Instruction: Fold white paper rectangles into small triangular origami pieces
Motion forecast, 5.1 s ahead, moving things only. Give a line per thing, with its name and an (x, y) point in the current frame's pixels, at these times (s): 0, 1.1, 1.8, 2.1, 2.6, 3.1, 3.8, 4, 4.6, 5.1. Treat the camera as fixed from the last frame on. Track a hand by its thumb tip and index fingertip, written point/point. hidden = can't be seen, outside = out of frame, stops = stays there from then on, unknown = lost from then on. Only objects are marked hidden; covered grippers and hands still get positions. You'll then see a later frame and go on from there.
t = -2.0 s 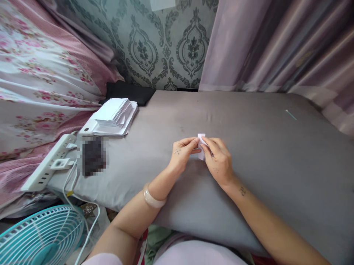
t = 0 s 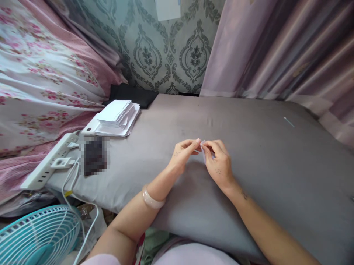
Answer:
small folded white paper: (203, 152) (204, 158) (200, 157) (197, 154) (200, 157) (199, 159) (197, 159) (196, 158) (199, 155) (200, 161)
left hand: (201, 141)/(202, 146) (205, 146)/(205, 145) (202, 142)/(200, 144) (197, 139)/(197, 141) (203, 144)/(201, 147) (200, 145)/(199, 147) (199, 145)/(199, 146) (200, 143)/(201, 144) (202, 143)/(200, 144) (204, 145)/(200, 149)
right hand: (206, 147)/(202, 147) (207, 146)/(206, 146) (203, 148)/(200, 150) (196, 154)/(198, 149) (200, 149)/(202, 146) (201, 148)/(200, 145) (205, 152)/(196, 143) (207, 156)/(196, 141) (204, 145)/(200, 147) (202, 149)/(199, 149)

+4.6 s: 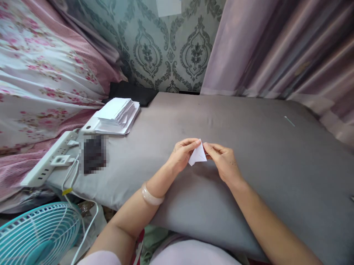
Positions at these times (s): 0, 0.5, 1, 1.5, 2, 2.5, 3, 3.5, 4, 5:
small folded white paper: (199, 153) (199, 159) (201, 155) (201, 153) (206, 150) (203, 147) (203, 147) (202, 147) (201, 148) (204, 152)
left hand: (202, 141)/(200, 143) (204, 144)/(200, 147) (199, 142)/(196, 144) (199, 150)/(198, 148) (206, 146)/(204, 145) (202, 143)/(201, 142) (202, 141)/(201, 141) (202, 141)/(203, 138) (202, 142)/(204, 139) (206, 145)/(207, 142)
right hand: (204, 144)/(200, 145) (202, 147)/(198, 148) (208, 144)/(203, 142) (203, 151)/(198, 153) (202, 153)/(202, 157) (207, 147)/(206, 147) (209, 148)/(202, 141) (207, 149)/(200, 137) (206, 147)/(200, 139) (209, 144)/(205, 143)

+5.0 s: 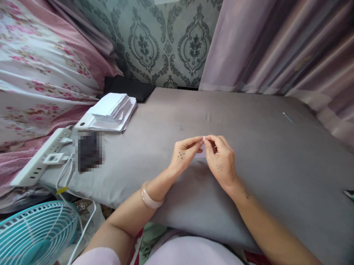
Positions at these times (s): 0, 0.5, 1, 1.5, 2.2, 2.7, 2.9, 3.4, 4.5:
small folded white paper: (202, 149) (202, 152) (204, 151) (201, 152) (195, 153) (201, 154) (200, 154) stops
left hand: (205, 142)/(206, 138) (206, 144)/(207, 139) (206, 144)/(207, 139) (205, 142)/(206, 140) (198, 136)/(197, 139) (202, 140)/(200, 140) stops
right hand: (208, 140)/(204, 139) (208, 142)/(204, 143) (208, 140)/(205, 143) (207, 142)/(204, 142) (198, 146)/(200, 155) (201, 141)/(200, 140) (202, 141)/(201, 138) (200, 143)/(198, 139) (206, 140)/(199, 140)

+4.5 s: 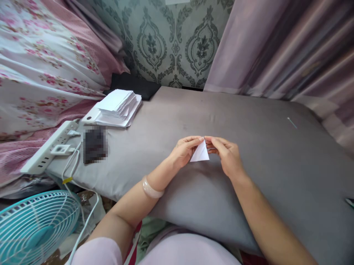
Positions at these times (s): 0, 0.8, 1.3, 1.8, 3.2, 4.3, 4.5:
small folded white paper: (201, 152) (204, 143) (203, 145) (208, 139) (201, 131) (204, 134) (202, 132)
right hand: (210, 140)/(203, 140) (203, 130)/(205, 136) (203, 134)/(203, 137) (211, 130)/(209, 132) (203, 132)/(204, 125) stops

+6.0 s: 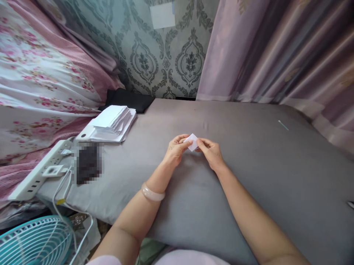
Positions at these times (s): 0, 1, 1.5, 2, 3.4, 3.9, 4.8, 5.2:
small folded white paper: (192, 142) (196, 146) (197, 151) stops
left hand: (194, 141)/(189, 137) (194, 143)/(193, 144) (193, 148)/(194, 147) (191, 148)/(193, 148) (189, 149)/(191, 151) stops
right hand: (198, 139)/(194, 140) (199, 141)/(197, 142) (200, 144)/(199, 143) (204, 153)/(196, 153) (198, 151)/(195, 153) (203, 150)/(201, 152) stops

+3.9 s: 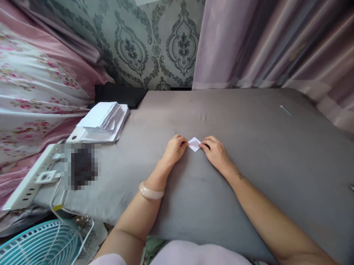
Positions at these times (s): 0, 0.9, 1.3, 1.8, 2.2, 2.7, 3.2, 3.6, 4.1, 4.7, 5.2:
left hand: (187, 143)/(188, 145) (189, 142)/(188, 145) (188, 142)/(187, 145) (188, 141)/(186, 145) (188, 142)/(186, 145) (188, 141)/(186, 144) (189, 141)/(196, 141) (189, 141)/(196, 142) (183, 136)/(185, 136) (187, 142)/(185, 145) (186, 142)/(185, 145)
right hand: (201, 144)/(199, 146) (201, 142)/(201, 146) (201, 142)/(202, 146) (201, 142)/(202, 146) (201, 142)/(201, 145) (200, 142)/(201, 145) (202, 142)/(205, 143) (210, 139)/(207, 137) (194, 150)/(191, 144) (196, 148)/(191, 144) (195, 147)/(192, 148)

